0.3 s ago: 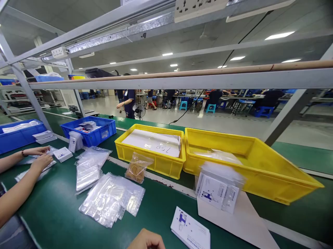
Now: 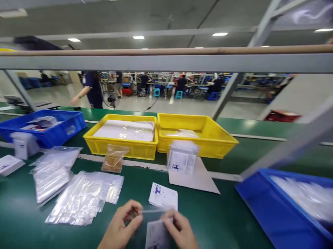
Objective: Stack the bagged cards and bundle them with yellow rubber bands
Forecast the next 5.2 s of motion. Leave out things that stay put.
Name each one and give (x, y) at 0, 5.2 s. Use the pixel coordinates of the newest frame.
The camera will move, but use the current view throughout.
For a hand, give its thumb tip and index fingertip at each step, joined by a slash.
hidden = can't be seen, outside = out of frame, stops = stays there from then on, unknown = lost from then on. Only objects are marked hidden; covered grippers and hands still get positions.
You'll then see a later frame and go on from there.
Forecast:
printed card in clear bag: (158, 233) (179, 168)
printed card in clear bag: (163, 197) (158, 243)
left hand: (142, 214)/(143, 216) (148, 236)/(147, 213)
right hand: (166, 219)/(164, 226) (160, 246)/(153, 246)

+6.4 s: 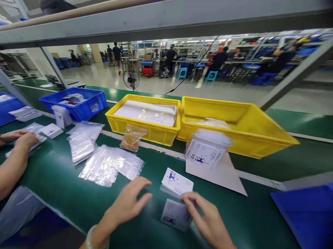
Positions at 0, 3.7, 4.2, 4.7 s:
printed card in clear bag: (176, 214) (204, 155) stops
white card with purple print: (177, 183) hidden (174, 203) (167, 224)
clear zip bag: hidden hidden (145, 187) (153, 198)

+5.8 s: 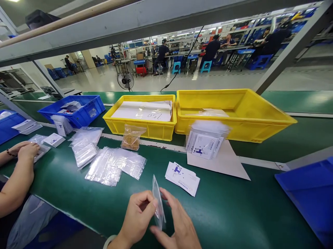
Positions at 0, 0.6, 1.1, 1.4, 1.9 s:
white card with purple print: (158, 205) (170, 210) (171, 211) (171, 210) (194, 172)
clear zip bag: (158, 203) (170, 210) (171, 211) (171, 210) (193, 169)
left hand: (156, 199)/(154, 214) (161, 207)/(162, 215) (164, 205)/(164, 213) (169, 210)/(170, 215) (159, 196)/(160, 179)
right hand: (160, 218)/(164, 194) (177, 211)/(172, 214) (178, 210)/(175, 215) (176, 210)/(172, 213) (203, 155)/(199, 159)

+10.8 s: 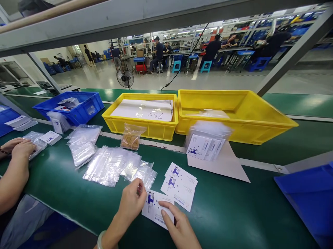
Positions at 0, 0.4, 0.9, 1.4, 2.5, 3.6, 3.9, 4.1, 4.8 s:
white card with purple print: (158, 209) (159, 213) (160, 217) (161, 216) (176, 219) (174, 225) (173, 226) (174, 228) (198, 146)
clear zip bag: (146, 180) (157, 193) (163, 196) (162, 193) (159, 200) (174, 225) (173, 226) (174, 228) (198, 145)
left hand: (143, 187)/(144, 191) (156, 213)/(157, 221) (161, 218)/(155, 223) (151, 208)/(151, 217) (152, 202)/(152, 213) (165, 219)/(166, 227) (166, 221)/(166, 229) (169, 223)/(171, 232) (152, 198)/(152, 191)
right hand: (161, 208)/(156, 204) (159, 211)/(153, 211) (161, 213)/(159, 222) (159, 213)/(159, 226) (179, 225)/(172, 209) (178, 224)/(172, 225) (176, 226)/(171, 231) (175, 226)/(169, 235) (194, 151)/(195, 139)

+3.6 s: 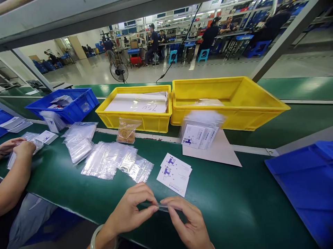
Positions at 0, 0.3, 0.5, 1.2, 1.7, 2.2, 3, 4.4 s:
white card with purple print: (164, 208) (163, 209) (164, 211) (192, 136) (196, 134) stops
clear zip bag: (164, 208) (163, 209) (164, 211) (192, 134) (196, 132) stops
white card with purple print: (173, 180) (173, 180) (173, 180) (173, 180) (173, 180) (179, 183) (159, 203) (160, 216)
clear zip bag: (140, 169) (140, 169) (140, 169) (140, 169) (140, 169) (142, 166) (149, 179) (150, 185)
left hand: (157, 205)/(158, 211) (158, 206)/(158, 213) (161, 208)/(162, 215) (147, 187)/(147, 181) (161, 191)/(159, 174) (149, 185)/(150, 178) (156, 201)/(159, 197) (155, 212)/(149, 215)
right hand: (169, 207)/(163, 209) (168, 210)/(162, 214) (166, 210)/(161, 218) (188, 141)/(188, 129) (188, 173)/(188, 171) (187, 182)/(187, 179) (159, 195)/(153, 195) (159, 206)/(158, 214)

